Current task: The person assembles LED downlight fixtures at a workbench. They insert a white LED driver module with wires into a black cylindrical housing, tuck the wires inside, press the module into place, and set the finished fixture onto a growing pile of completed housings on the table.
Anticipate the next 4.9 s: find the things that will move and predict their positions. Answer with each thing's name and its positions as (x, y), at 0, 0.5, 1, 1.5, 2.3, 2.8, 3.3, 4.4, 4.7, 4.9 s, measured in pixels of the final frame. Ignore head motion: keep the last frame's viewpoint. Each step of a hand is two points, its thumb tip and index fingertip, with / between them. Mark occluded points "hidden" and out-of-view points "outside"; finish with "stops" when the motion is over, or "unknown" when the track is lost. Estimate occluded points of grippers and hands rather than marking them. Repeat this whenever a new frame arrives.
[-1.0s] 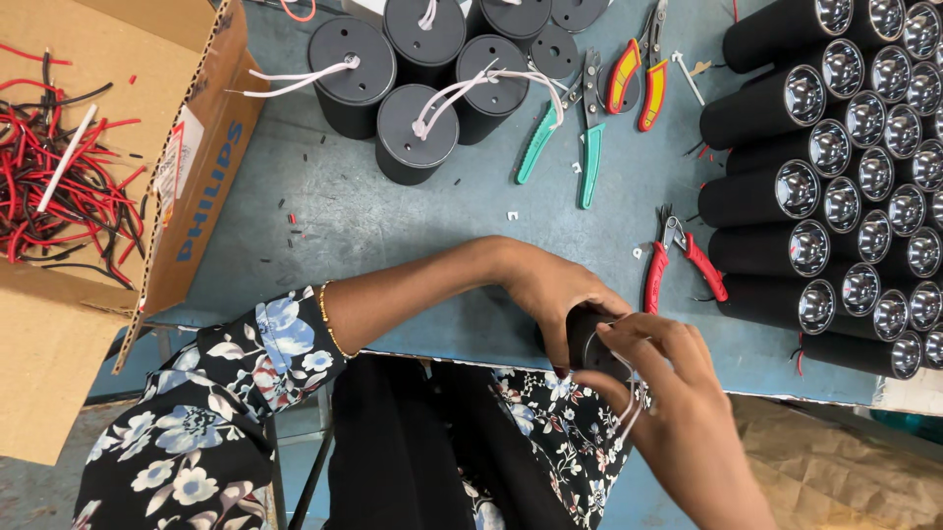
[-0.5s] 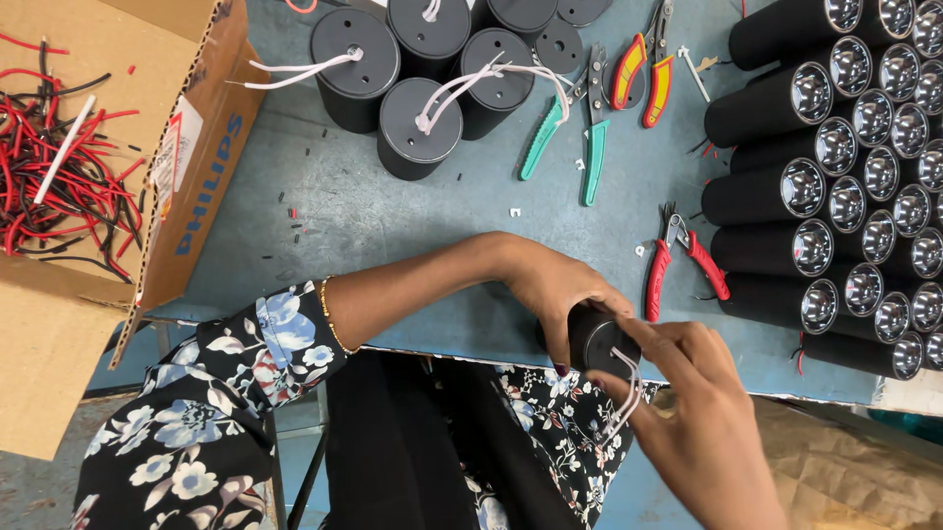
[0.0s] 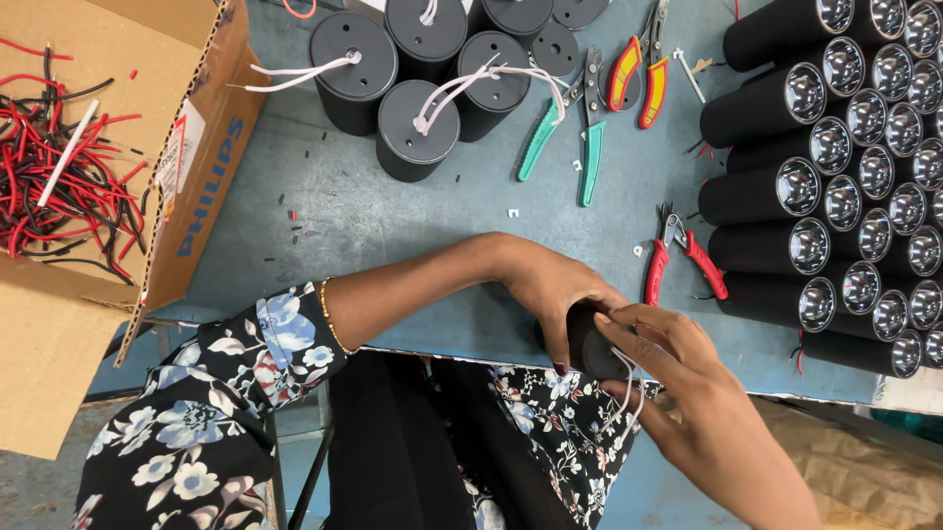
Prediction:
black cylindrical housing with grey cap and white wires: (597, 342) (597, 339) (598, 340) (617, 324) (679, 378) (632, 366) (566, 301) (654, 382) (671, 390) (661, 386)
left hand: (555, 372)/(625, 343) (555, 370)/(625, 343) (555, 368)/(631, 339) (576, 350)/(647, 325) (678, 410)/(688, 346) (618, 385)/(630, 327) (575, 260)/(575, 239) (688, 366)/(671, 364) (674, 359)/(686, 357) (680, 353)/(676, 354)
right hand: (607, 396)/(601, 320) (603, 383)/(619, 313) (606, 388)/(612, 317) (603, 344)/(649, 306) (691, 408)/(689, 355) (636, 406)/(677, 363) (619, 366)/(617, 309) (639, 412)/(655, 356) (709, 413)/(672, 360) (680, 417)/(673, 362)

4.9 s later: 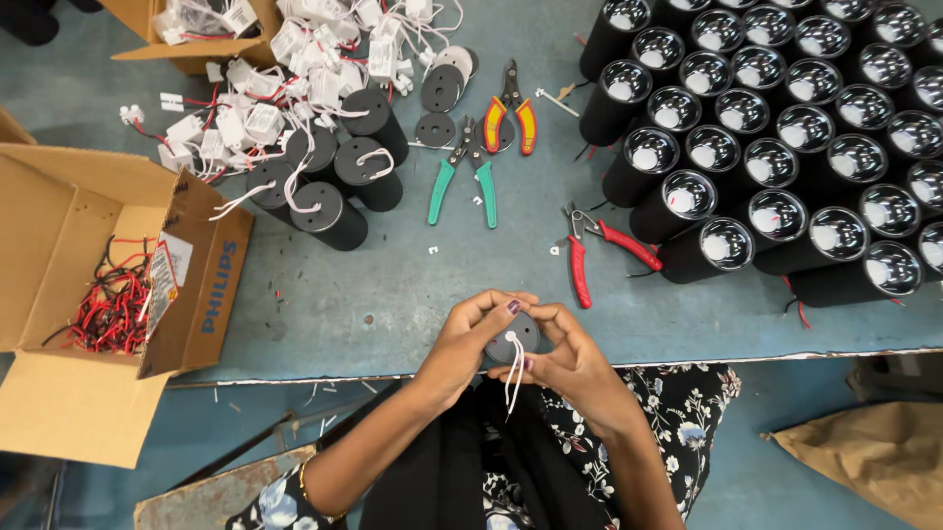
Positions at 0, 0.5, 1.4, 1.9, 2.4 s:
left hand: (511, 306)/(527, 312) (492, 314)/(520, 312) (480, 315)/(511, 307) (487, 310)/(512, 308) (509, 301)/(516, 313)
right hand: (523, 360)/(519, 317) (532, 347)/(518, 319) (531, 331)/(515, 317) (535, 337)/(518, 318) (511, 354)/(524, 315)

